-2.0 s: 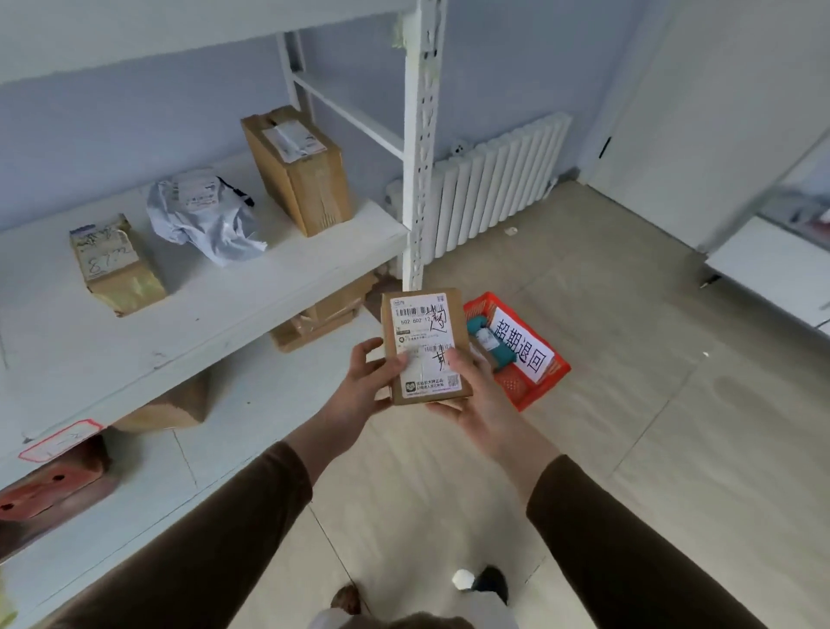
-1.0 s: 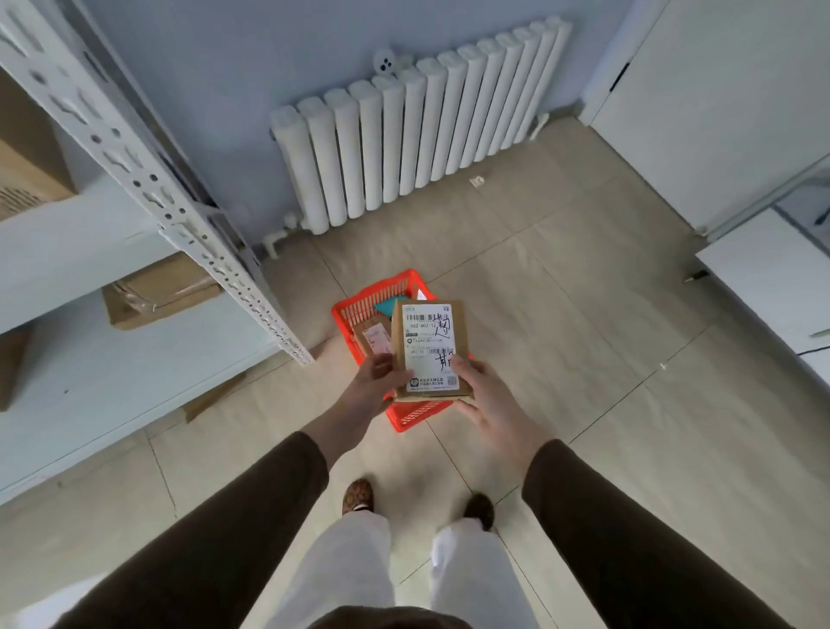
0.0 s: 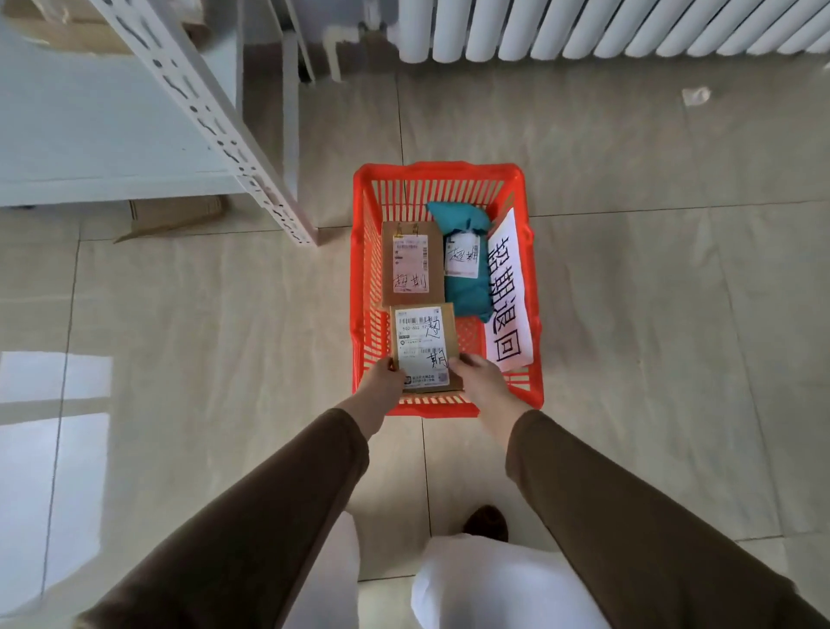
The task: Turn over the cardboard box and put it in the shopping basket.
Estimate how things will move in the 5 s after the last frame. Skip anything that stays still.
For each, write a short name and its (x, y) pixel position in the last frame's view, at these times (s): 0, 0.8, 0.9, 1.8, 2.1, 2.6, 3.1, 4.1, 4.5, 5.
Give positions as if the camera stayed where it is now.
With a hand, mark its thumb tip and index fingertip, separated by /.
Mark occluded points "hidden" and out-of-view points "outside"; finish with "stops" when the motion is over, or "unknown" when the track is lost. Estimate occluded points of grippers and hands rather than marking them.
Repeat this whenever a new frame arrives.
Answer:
small flat cardboard box with white label: (424, 348) (412, 346) (411, 346) (401, 361) stops
right hand: (450, 358)/(446, 357) (428, 360)/(432, 356) (426, 360)/(428, 357) unknown

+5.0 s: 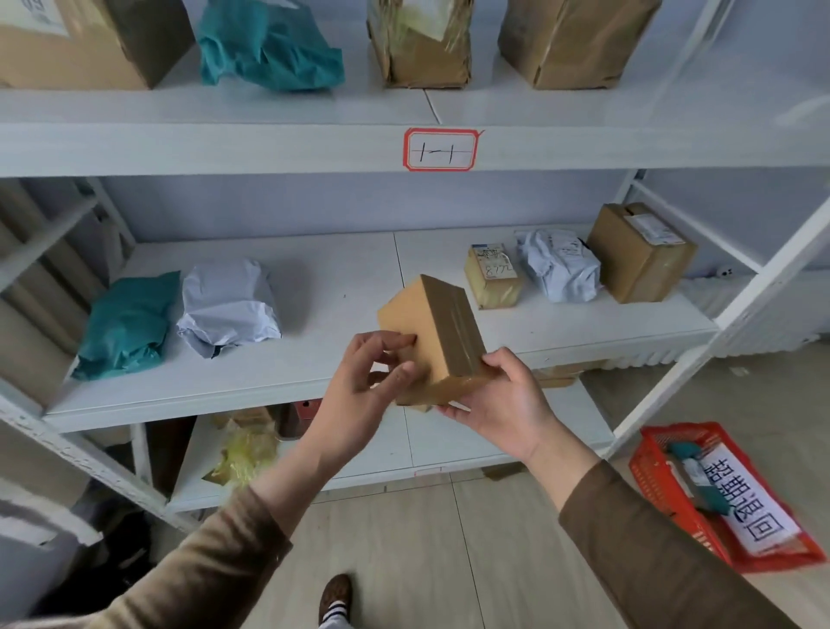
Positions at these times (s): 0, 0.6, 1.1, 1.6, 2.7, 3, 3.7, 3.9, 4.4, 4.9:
small taped cardboard box with white label: (433, 340) (402, 346) (406, 344) (434, 328) (625, 357) (755, 414) outside outside outside (782, 516)
left hand: (413, 360)/(416, 343) (402, 359)/(419, 362) (402, 403)/(390, 363) (412, 321)/(411, 320) (604, 364)/(593, 361) (736, 413)/(718, 407) outside outside outside (781, 533)/(769, 526)
right hand: (476, 356)/(445, 354) (402, 401)/(422, 327) (428, 399)/(454, 317) (455, 346)/(452, 337) (655, 382)/(650, 380) (791, 442)/(783, 441) outside outside outside (803, 524)/(792, 521)

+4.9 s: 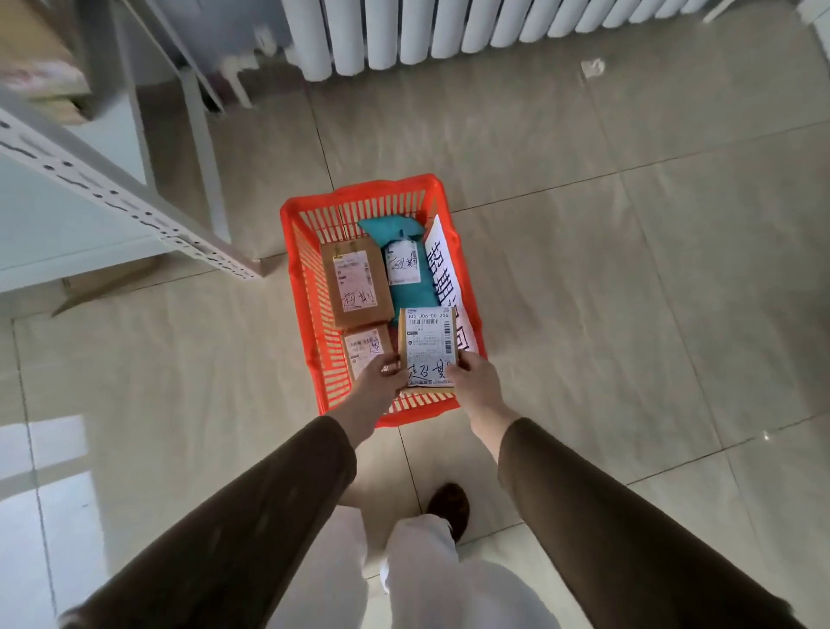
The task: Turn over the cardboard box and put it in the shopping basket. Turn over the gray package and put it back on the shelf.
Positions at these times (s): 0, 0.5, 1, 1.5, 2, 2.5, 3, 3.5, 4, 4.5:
left hand: (409, 377)/(403, 364) (413, 367)/(402, 357) (413, 368)/(397, 349) (378, 348)/(371, 337) unknown
right hand: (448, 362)/(444, 353) (446, 361)/(441, 349) (435, 353)/(432, 349) (399, 334)/(417, 318) unknown

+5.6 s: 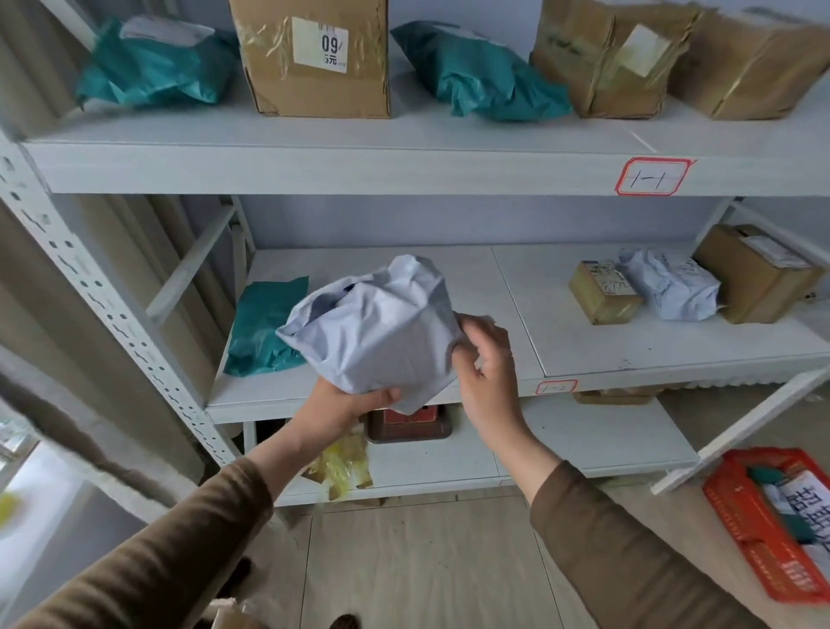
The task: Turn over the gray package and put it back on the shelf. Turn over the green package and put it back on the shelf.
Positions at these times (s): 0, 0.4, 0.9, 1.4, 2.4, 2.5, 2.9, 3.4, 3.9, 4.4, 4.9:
gray plastic mailer package: (376, 331) (369, 345) (359, 342) (370, 301) (383, 293) stops
green plastic mailer package: (266, 326) (266, 326) (266, 326) (266, 326) (274, 324) (282, 327) (315, 333) (368, 316) (352, 333) (313, 343) (288, 314)
left hand: (397, 401)/(382, 345) (366, 399)/(354, 347) (315, 368)/(309, 310) (359, 325)/(348, 321) (264, 336)/(253, 337) (261, 338)/(250, 336) (280, 318)/(289, 336) (360, 325)/(345, 298) (324, 348)/(322, 318) (265, 352)/(236, 318) (260, 346)/(257, 333)
right hand: (461, 347)/(443, 325) (441, 344)/(423, 334) (385, 350)/(392, 352) (386, 314)/(390, 319) (290, 337)/(305, 336) (290, 329)/(300, 336) (339, 326)/(338, 319) (415, 330)/(411, 318) (416, 304)/(386, 310) (331, 361)/(335, 342) (302, 332)/(307, 314)

